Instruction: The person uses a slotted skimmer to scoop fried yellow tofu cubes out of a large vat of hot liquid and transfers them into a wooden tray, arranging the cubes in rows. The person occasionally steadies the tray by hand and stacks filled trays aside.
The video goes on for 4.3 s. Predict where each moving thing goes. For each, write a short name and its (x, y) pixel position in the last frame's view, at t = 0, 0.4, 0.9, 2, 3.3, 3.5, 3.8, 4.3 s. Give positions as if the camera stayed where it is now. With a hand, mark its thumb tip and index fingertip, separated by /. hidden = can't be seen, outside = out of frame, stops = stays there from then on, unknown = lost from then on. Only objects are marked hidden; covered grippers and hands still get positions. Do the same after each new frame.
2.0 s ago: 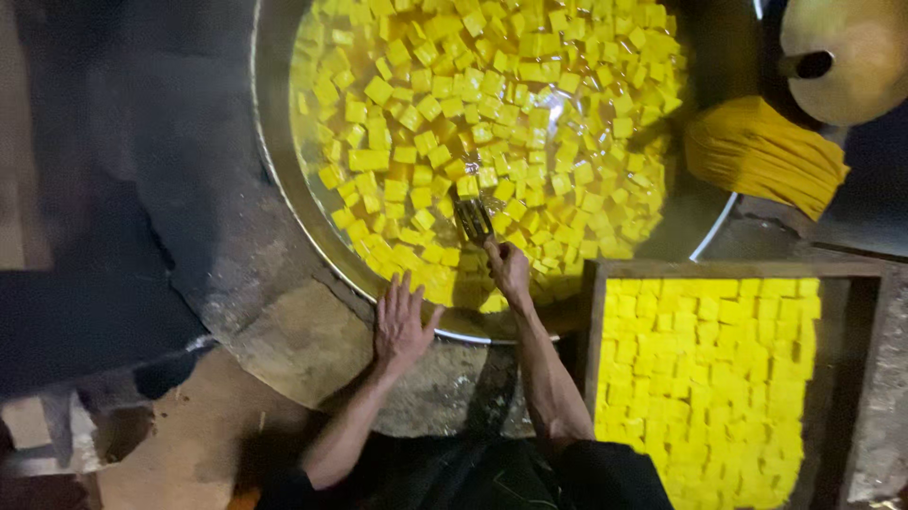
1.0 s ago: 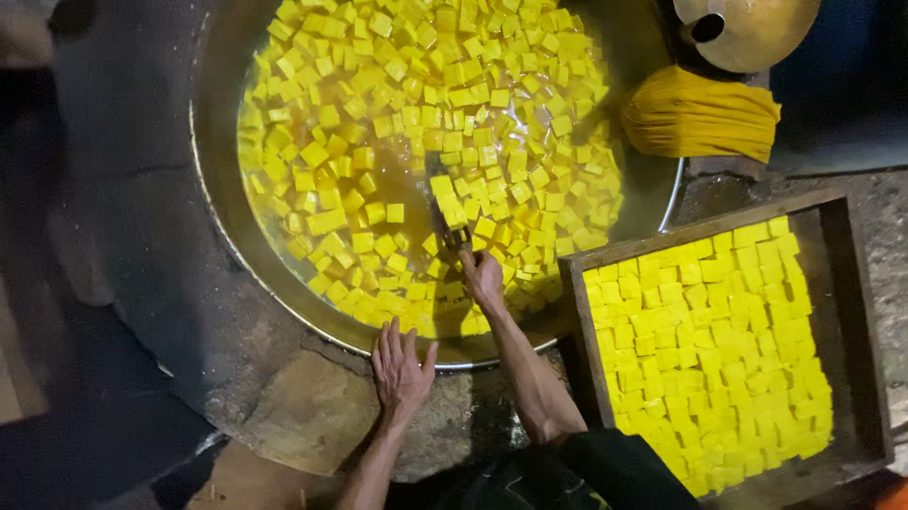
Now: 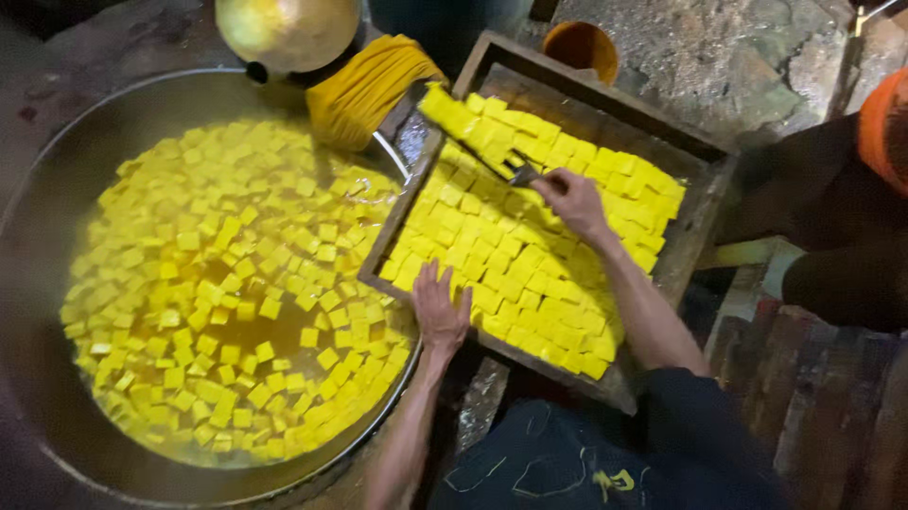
slotted metal skimmer: (497, 156) (563, 109) (561, 108) (265, 310) (303, 217) (465, 173) (612, 140) (615, 146)
scoop of yellow tofu cubes: (461, 123) (521, 85) (507, 96) hidden hidden hidden hidden hidden
scoop of yellow tofu cubes: hidden hidden hidden (233, 309) (272, 195) (436, 153) (581, 112) (584, 153)
left hand: (467, 290)/(447, 271) (491, 290)/(467, 268) (491, 283)/(464, 262) (347, 403)/(315, 404) (376, 364)/(347, 358) (467, 301)/(441, 283) (496, 298)/(467, 275) (491, 292)/(463, 272)
right hand: (536, 185)/(543, 186) (583, 134)/(600, 126) (576, 132)/(585, 124) (280, 315)/(294, 305) (373, 254)/(375, 251) (519, 210)/(520, 208) (639, 166)/(651, 161) (631, 185)/(641, 172)

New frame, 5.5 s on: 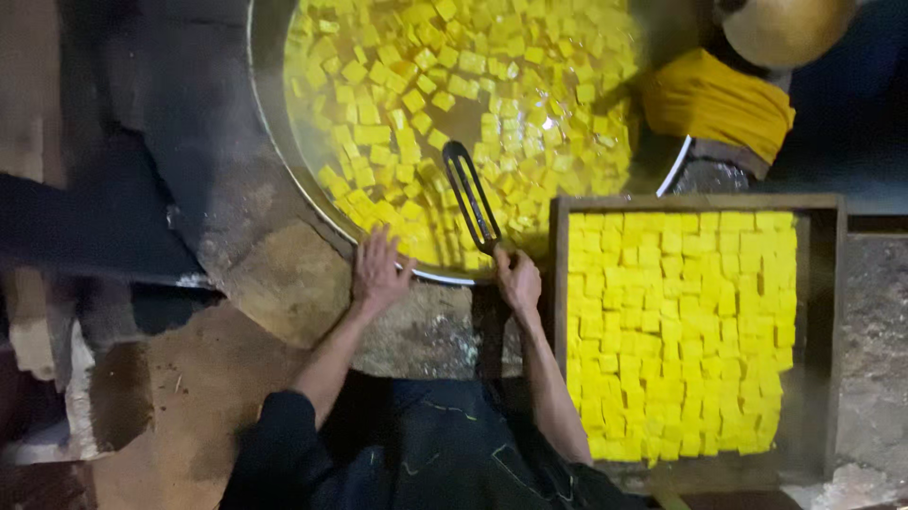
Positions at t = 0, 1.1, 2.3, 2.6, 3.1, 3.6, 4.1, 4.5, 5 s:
slotted metal skimmer: (474, 205) (480, 186) (748, 458) (761, 462) outside outside (754, 504) (768, 463) (630, 425)
scoop of yellow tofu cubes: hidden (471, 160) (763, 416) (758, 419) (755, 416) (762, 442) (763, 409) (763, 409) hidden
left hand: (412, 260)/(393, 234) (418, 279)/(401, 254) (472, 254)/(467, 236) (664, 353)/(677, 338) (772, 389)/(777, 382) (772, 456)/(782, 422) (716, 431)/(733, 412) (531, 366)/(531, 355) (597, 436)/(608, 424)
right hand: (498, 249)/(508, 260) (486, 200)/(502, 211) (726, 493)/(738, 499) (733, 509)/(752, 501) outside outside outside outside/(757, 507) outside

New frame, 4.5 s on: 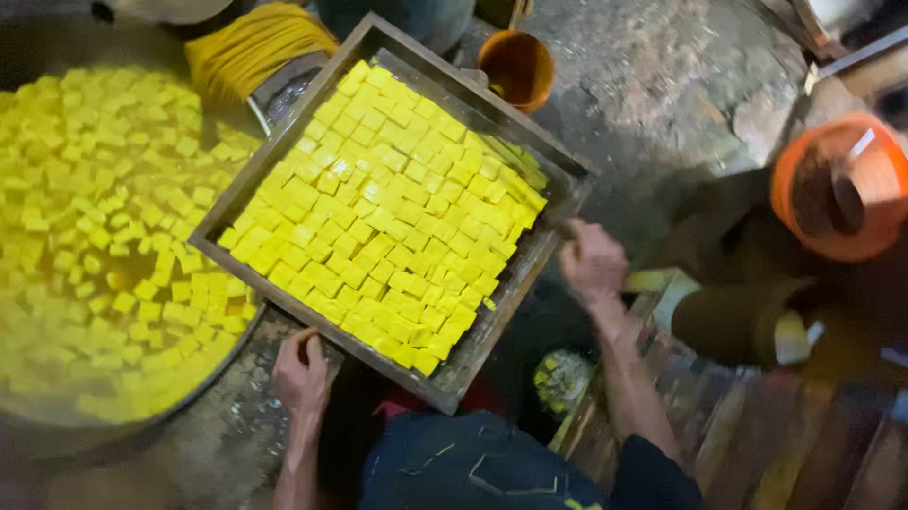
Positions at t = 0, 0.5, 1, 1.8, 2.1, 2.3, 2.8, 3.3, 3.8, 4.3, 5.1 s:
slotted metal skimmer: (536, 191) (431, 284) (484, 278) (484, 278) (484, 278) (484, 278) hidden hidden hidden (423, 384) (337, 298)
wooden tray with woven bamboo base: hidden outside outside (879, 475) (839, 482) (810, 454) (544, 252) (410, 211) (409, 193) (425, 183) (439, 173)
left hand: (317, 335)/(314, 327) (424, 317)/(426, 301) outside/(852, 490) (719, 460)/(681, 360) (704, 426)/(656, 370) (659, 408)/(631, 365) (397, 291)/(392, 269) (318, 249)/(318, 238) (314, 234)/(320, 226) (323, 232)/(330, 232) (166, 360)/(133, 359)
right hand: (570, 240)/(571, 224) (546, 412)/(559, 395) outside outside/(673, 509) outside outside (620, 446)/(646, 426) (546, 347)/(554, 323) (467, 338)/(480, 327) (485, 454)/(494, 424) (393, 375)/(395, 362)

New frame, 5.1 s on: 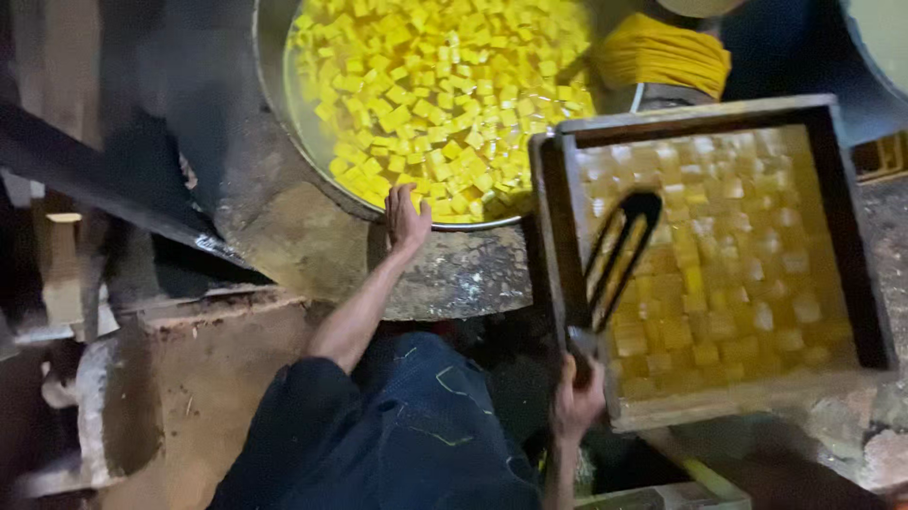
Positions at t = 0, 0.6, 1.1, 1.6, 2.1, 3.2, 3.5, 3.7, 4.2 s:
slotted metal skimmer: (613, 283) (427, 145) (432, 134) (375, 81) (425, 146) (593, 175) (613, 238) (599, 235) (716, 335)
scoop of yellow tofu cubes: hidden hidden hidden (360, 65) (427, 152) (594, 147) (611, 205) (572, 201) (569, 183)
left hand: (429, 193)/(415, 173) (412, 219)/(399, 209) (414, 225)/(400, 218) (414, 229)/(401, 223) (411, 235)/(400, 226) (394, 231)/(382, 225) (428, 211)/(422, 205) (484, 214)/(479, 200) (576, 308)/(590, 312)
right hand: (570, 360)/(574, 352) (448, 189)/(461, 194) (460, 181)/(476, 190) (399, 123)/(409, 137) (446, 206)/(456, 215) (587, 261)/(588, 271) (604, 293)/(612, 301) (587, 288)/(595, 294) (659, 394)/(657, 391)

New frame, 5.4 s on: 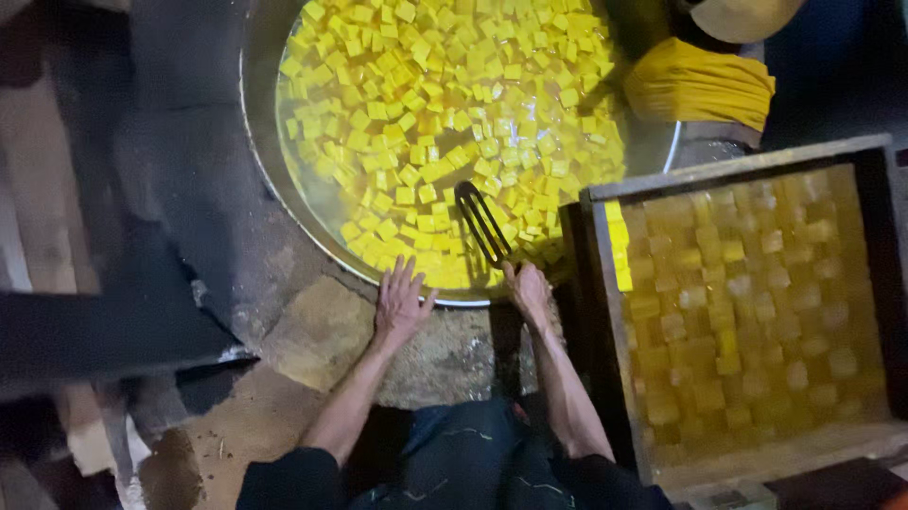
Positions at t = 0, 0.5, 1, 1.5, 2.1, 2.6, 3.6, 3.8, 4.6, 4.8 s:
slotted metal skimmer: (485, 229) (454, 172) (441, 139) (462, 201) (446, 130) (637, 314) (679, 339) (512, 238) (473, 166) (470, 163)
scoop of yellow tofu cubes: hidden (446, 136) (436, 95) (462, 190) (441, 106) (642, 281) (630, 349) stops
left hand: (434, 291)/(420, 274) (437, 302)/(423, 288) (436, 304)/(422, 291) (435, 306)/(423, 293) (430, 302)/(417, 291) (436, 291)/(428, 278) (489, 275)/(491, 262) (440, 282)/(434, 267) (446, 306)/(432, 292) (447, 307)/(433, 291)
right hand: (503, 260)/(517, 267) (466, 194)/(467, 211) (443, 161)/(451, 170) (478, 242)/(480, 249) (467, 186)/(465, 191) (644, 388)/(647, 382) (642, 425)/(648, 414) (537, 313)/(540, 305) (480, 194)/(493, 198) (483, 191)/(497, 194)

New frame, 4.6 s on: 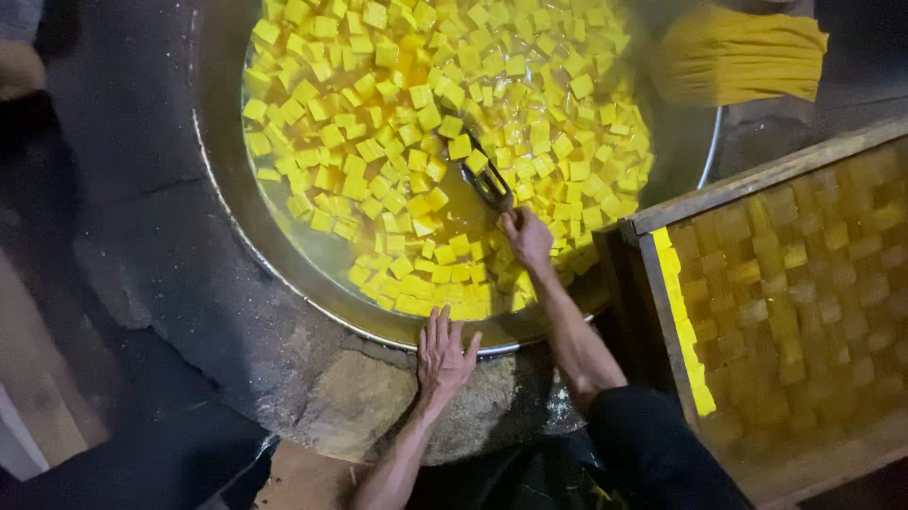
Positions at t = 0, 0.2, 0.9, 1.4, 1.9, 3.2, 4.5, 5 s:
slotted metal skimmer: (484, 177) (479, 174) (516, 164) (758, 451) (774, 471) (497, 222) outside outside
scoop of yellow tofu cubes: (463, 146) (457, 152) (519, 140) (775, 443) (722, 474) (713, 461) stops
yellow tofu cube: hidden hidden hidden hidden hidden hidden (733, 452) (683, 465)
left hand: (478, 337)/(459, 321) (478, 337)/(460, 321) (460, 320)/(438, 306) (510, 341)/(509, 330) (705, 455)/(726, 436) (473, 331)/(452, 312) (653, 405)/(665, 393) (671, 477)/(687, 452)
right hand: (497, 209)/(510, 209) (499, 205)/(514, 202) (548, 256)/(546, 249) outside outside (522, 259)/(529, 268) outside outside

